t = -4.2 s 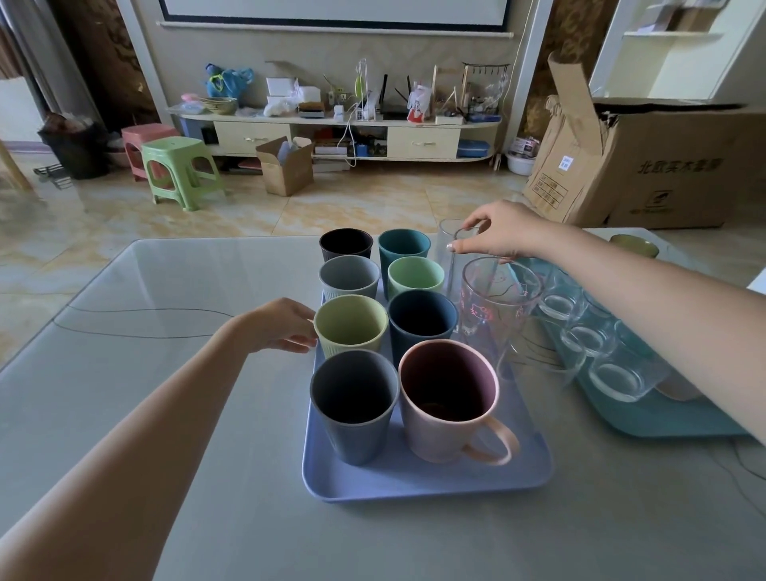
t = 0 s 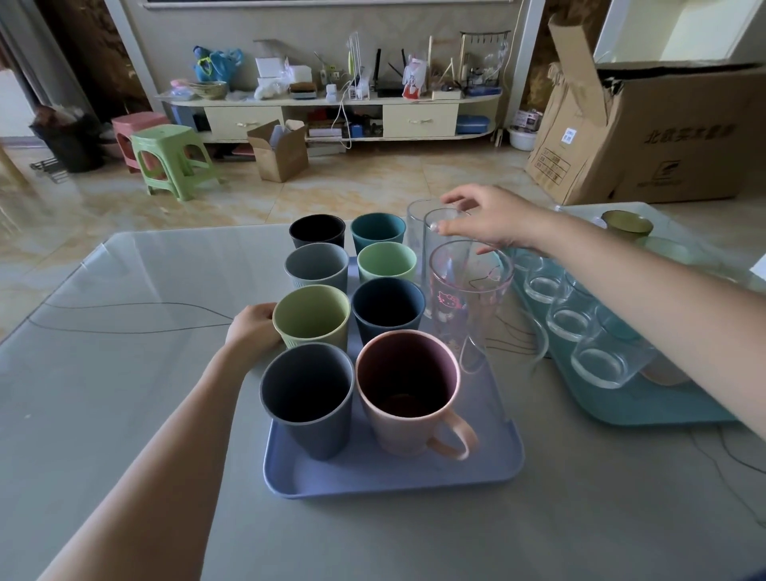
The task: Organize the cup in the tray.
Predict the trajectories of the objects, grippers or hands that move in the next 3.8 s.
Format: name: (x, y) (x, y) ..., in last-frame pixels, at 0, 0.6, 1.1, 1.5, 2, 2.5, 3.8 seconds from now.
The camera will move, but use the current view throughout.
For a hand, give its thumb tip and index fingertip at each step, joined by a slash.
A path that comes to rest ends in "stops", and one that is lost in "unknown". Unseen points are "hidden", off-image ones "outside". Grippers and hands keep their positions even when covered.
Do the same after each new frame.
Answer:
left hand: (299, 318)/(294, 330) (291, 322)/(290, 334) (287, 327)/(286, 337) (287, 325)/(289, 337) (299, 336)/(301, 340) (294, 371)/(298, 366) (292, 416)/(295, 417)
right hand: (432, 223)/(438, 201) (429, 227)/(447, 198) (506, 267)/(475, 254) (501, 271)/(468, 260) (502, 285)/(498, 283) (471, 379)/(497, 297) (530, 428)/(543, 453)

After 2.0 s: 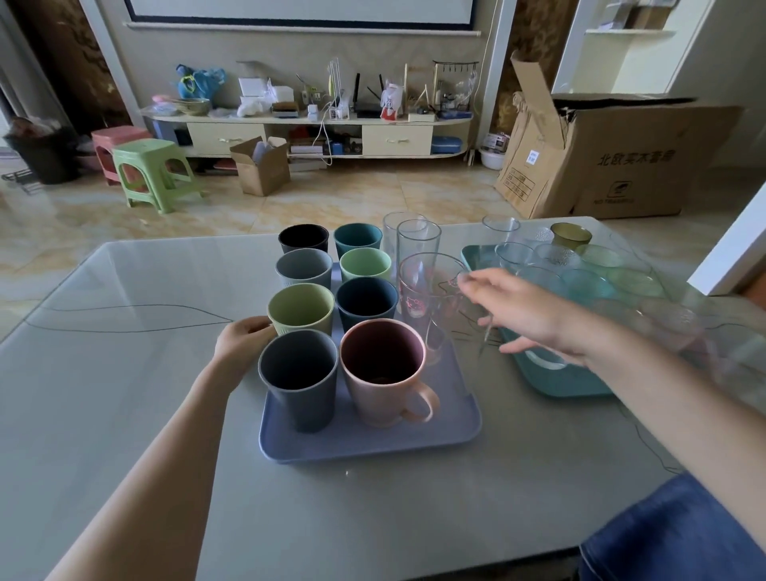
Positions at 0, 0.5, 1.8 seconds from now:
left hand: (289, 328)/(291, 332) (285, 357)/(289, 353) (282, 399)/(286, 398)
right hand: (456, 276)/(456, 278) (432, 350)/(454, 288) (487, 401)/(496, 418)

